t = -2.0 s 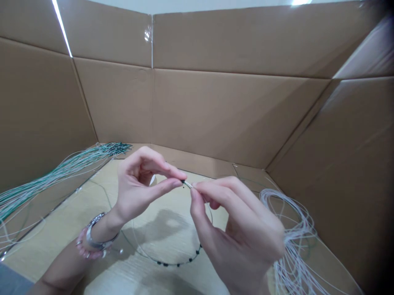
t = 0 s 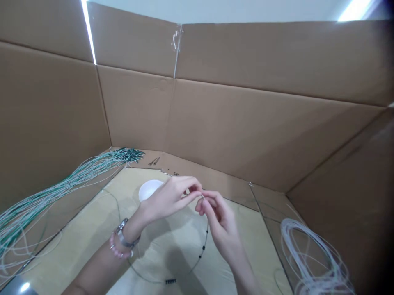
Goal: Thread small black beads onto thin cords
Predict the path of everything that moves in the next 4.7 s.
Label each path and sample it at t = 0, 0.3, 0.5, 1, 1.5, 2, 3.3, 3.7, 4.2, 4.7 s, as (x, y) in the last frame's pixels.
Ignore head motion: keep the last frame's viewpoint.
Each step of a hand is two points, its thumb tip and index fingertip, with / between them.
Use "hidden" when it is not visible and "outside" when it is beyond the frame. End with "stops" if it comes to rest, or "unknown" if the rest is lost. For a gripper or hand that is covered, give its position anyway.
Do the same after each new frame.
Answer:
thin green and white cord pair with black beads: (166, 282) (193, 277) outside (214, 286) outside outside outside outside outside outside
small black bead: hidden hidden hidden hidden hidden (271, 243) (277, 257) (277, 263) stops
left hand: (200, 192)/(201, 197) (207, 191)/(204, 195) (219, 200)/(214, 203) (202, 212)/(201, 205) (219, 203)/(215, 203) (276, 241)/(271, 243) (271, 256)/(291, 259) (284, 269)/(283, 260) (291, 270)/(273, 256) (287, 266)/(291, 265)
right hand: (202, 198)/(198, 195) (213, 206)/(205, 212) (221, 204)/(217, 216) (262, 208)/(258, 214) (275, 215)/(270, 221) (318, 269)/(326, 283) (290, 271)/(296, 280) (299, 269)/(303, 282) (281, 266)/(291, 279) (275, 257)/(288, 272)

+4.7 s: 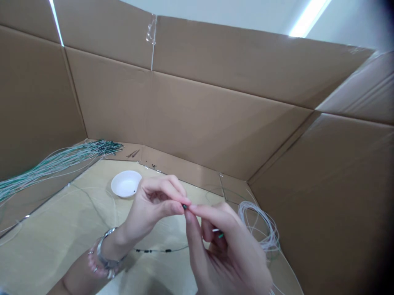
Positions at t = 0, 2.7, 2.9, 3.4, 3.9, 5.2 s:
thin green and white cord pair with black beads: (154, 251) (231, 275) (233, 268) (226, 269) (213, 262) (139, 239)
small black bead: (185, 206) (189, 220) (189, 220) (187, 223) (185, 225) (191, 199)
left hand: (188, 207)/(188, 205) (192, 218)/(197, 219) (192, 217)/(196, 223) (190, 225)/(196, 224) (186, 224)/(195, 221) (138, 174)/(137, 175)
right hand: (190, 206)/(189, 211) (195, 218)/(189, 224) (191, 214)/(188, 221) (197, 212)/(186, 222) (201, 216)/(184, 225) (192, 196)/(192, 198)

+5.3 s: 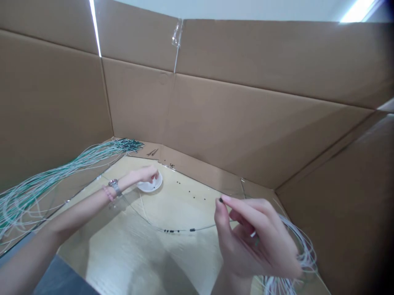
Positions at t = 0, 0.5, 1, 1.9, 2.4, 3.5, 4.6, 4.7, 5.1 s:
thin green and white cord pair with black beads: (171, 231) (172, 232) (173, 230) (172, 227) (172, 227) (163, 233) (164, 231) (165, 228) (166, 225)
small black bead: (221, 200) (228, 202) (232, 204) (229, 204) (225, 202) hidden hidden hidden hidden
small black bead: (156, 188) (160, 186) (169, 182) (172, 193) (176, 201) (134, 153) (124, 148) (125, 148) (133, 150)
left hand: (158, 181)/(156, 179) (162, 183)/(162, 181) (170, 183)/(169, 185) (172, 190)/(176, 194) (176, 200)/(181, 201) (136, 153)/(135, 154) (130, 150)/(127, 151) (130, 150)/(127, 150) (137, 152)/(135, 153)
right hand: (220, 197)/(222, 197) (225, 199)/(229, 198) (228, 199)/(234, 199) (225, 201)/(231, 198) (223, 197)/(225, 195) (178, 172)/(175, 173) (174, 164)/(177, 163) stops

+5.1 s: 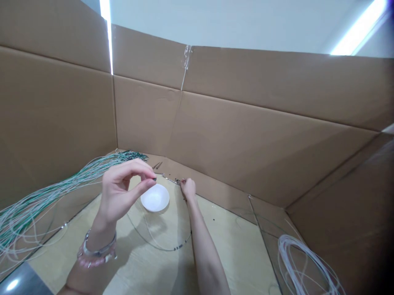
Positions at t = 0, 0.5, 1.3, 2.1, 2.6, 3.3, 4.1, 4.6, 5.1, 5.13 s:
thin green and white cord pair with black beads: (171, 250) (172, 251) (182, 266) (175, 277) outside outside outside outside outside outside
small black bead: (155, 179) (165, 178) (192, 221) (187, 239) (181, 294) (182, 278) (182, 270) (183, 262) (180, 257) (180, 257)
left hand: (155, 178)/(155, 180) (168, 178)/(166, 177) (196, 217)/(199, 221) (189, 236)/(185, 233) (187, 289)/(182, 291) (180, 266)/(185, 288) (180, 263)/(180, 281) (181, 255)/(181, 274) (175, 249)/(182, 269) (175, 248)/(183, 270)
right hand: (180, 181)/(183, 179) (185, 168)/(186, 168) (197, 221)/(196, 217) (189, 237)/(184, 237) outside/(178, 293) (180, 268)/(179, 283) (187, 266)/(182, 280) (187, 258)/(182, 270) (189, 253)/(182, 259) (189, 253)/(182, 259)

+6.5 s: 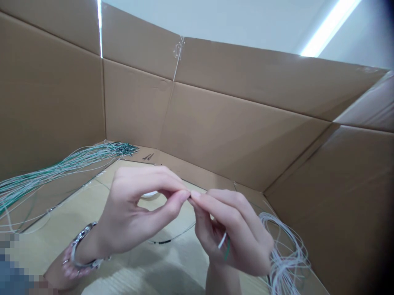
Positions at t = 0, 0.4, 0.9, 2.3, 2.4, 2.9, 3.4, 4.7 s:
thin green and white cord pair with black beads: (162, 242) (163, 242) (162, 240) (162, 247) (161, 246) (161, 247) (161, 247) (229, 244)
left hand: (186, 193)/(193, 204) (186, 196)/(188, 209) (183, 187)/(189, 200) (188, 196)/(194, 199) (188, 196)/(194, 199) (191, 198)/(196, 198) (192, 196)/(190, 192) unknown
right hand: (197, 193)/(191, 191) (196, 198)/(189, 194) (195, 191)/(188, 189) (196, 193)/(194, 194) (197, 193)/(193, 197) (197, 193)/(193, 199) (196, 195)/(194, 200) (269, 180)/(272, 181)

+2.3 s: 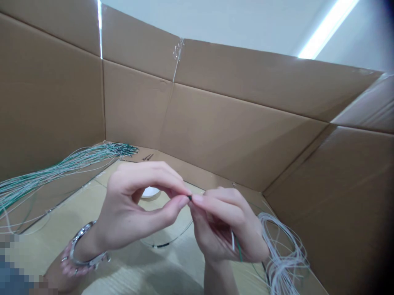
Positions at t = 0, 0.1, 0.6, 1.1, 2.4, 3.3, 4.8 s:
thin green and white cord pair with black beads: (161, 246) (161, 245) (160, 246) (160, 246) (227, 244) (242, 251) (220, 249)
left hand: (187, 195)/(193, 199) (187, 195)/(193, 199) (190, 197)/(195, 198) (191, 195)/(189, 192) unknown
right hand: (194, 193)/(193, 194) (195, 193)/(192, 197) (195, 193)/(192, 199) (195, 195)/(193, 199) (267, 180)/(270, 181) (262, 173)/(263, 173) (253, 168)/(257, 165)

